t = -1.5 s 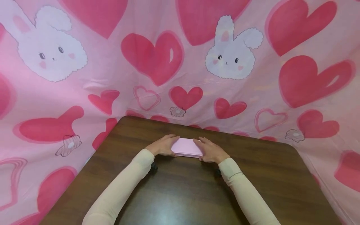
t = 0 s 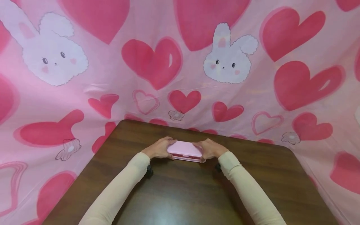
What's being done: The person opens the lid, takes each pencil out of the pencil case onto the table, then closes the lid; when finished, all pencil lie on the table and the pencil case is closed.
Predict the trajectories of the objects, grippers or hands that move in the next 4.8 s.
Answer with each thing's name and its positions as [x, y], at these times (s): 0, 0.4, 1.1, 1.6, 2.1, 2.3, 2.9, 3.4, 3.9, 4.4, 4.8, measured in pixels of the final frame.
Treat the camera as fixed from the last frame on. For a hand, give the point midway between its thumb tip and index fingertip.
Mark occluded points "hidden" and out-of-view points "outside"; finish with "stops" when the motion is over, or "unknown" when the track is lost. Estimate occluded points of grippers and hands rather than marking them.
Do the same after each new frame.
right hand: [195, 153] [197, 152] [200, 148] [201, 143] [202, 136] [204, 133] [201, 134] [198, 138] [203, 131] [196, 140] [193, 147]

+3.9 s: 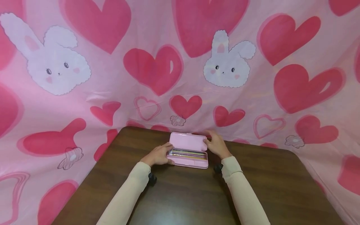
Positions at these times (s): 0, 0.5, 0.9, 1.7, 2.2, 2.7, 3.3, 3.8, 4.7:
red pencil: hidden hidden hidden hidden hidden [186, 153] [196, 134] [216, 130] [216, 154]
right hand: [204, 136] [198, 145] [195, 152] [194, 157] [194, 158] [195, 157] [201, 140] [219, 135] [219, 155]

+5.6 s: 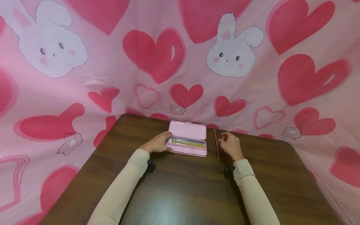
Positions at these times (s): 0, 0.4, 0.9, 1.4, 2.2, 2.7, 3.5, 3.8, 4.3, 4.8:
yellow pencil: hidden hidden hidden hidden hidden [182, 143] [215, 122] [229, 124] [231, 139] [225, 145]
right hand: [221, 138] [216, 126] [191, 135] [187, 143] [187, 145] [188, 144] [216, 118] [230, 120] [232, 136] [226, 142]

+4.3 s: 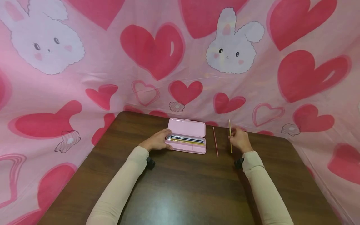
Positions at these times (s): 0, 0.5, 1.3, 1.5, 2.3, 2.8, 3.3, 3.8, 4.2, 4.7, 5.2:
yellow pencil: [231, 136] [224, 142] stops
yellow pencil: hidden hidden hidden hidden hidden hidden hidden hidden hidden [181, 141] [198, 127]
right hand: [231, 133] [226, 140] [226, 135] [229, 128] [205, 117] [187, 129] [184, 141] [185, 143] [185, 144] [185, 141] [195, 124]

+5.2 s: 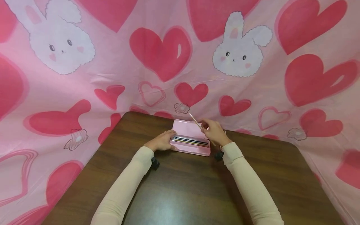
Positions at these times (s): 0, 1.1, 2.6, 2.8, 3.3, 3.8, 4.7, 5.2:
yellow pencil: [202, 129] [241, 133] [235, 146] stops
right hand: [200, 126] [242, 128] [236, 125] [231, 119] [206, 121] [191, 139] [190, 142] [191, 142]

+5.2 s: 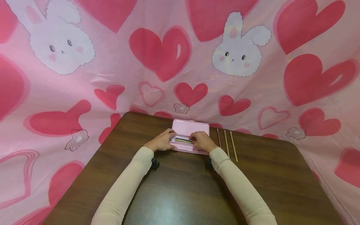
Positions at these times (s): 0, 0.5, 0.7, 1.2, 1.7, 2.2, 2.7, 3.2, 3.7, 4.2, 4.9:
dark purple pencil: [187, 140] [196, 132] [205, 124] [238, 119] [247, 137] [242, 147] stops
right hand: [191, 142] [199, 134] [206, 126] [238, 117] [248, 134] [243, 145] [244, 143] [247, 121] [218, 116] [192, 131] [191, 142]

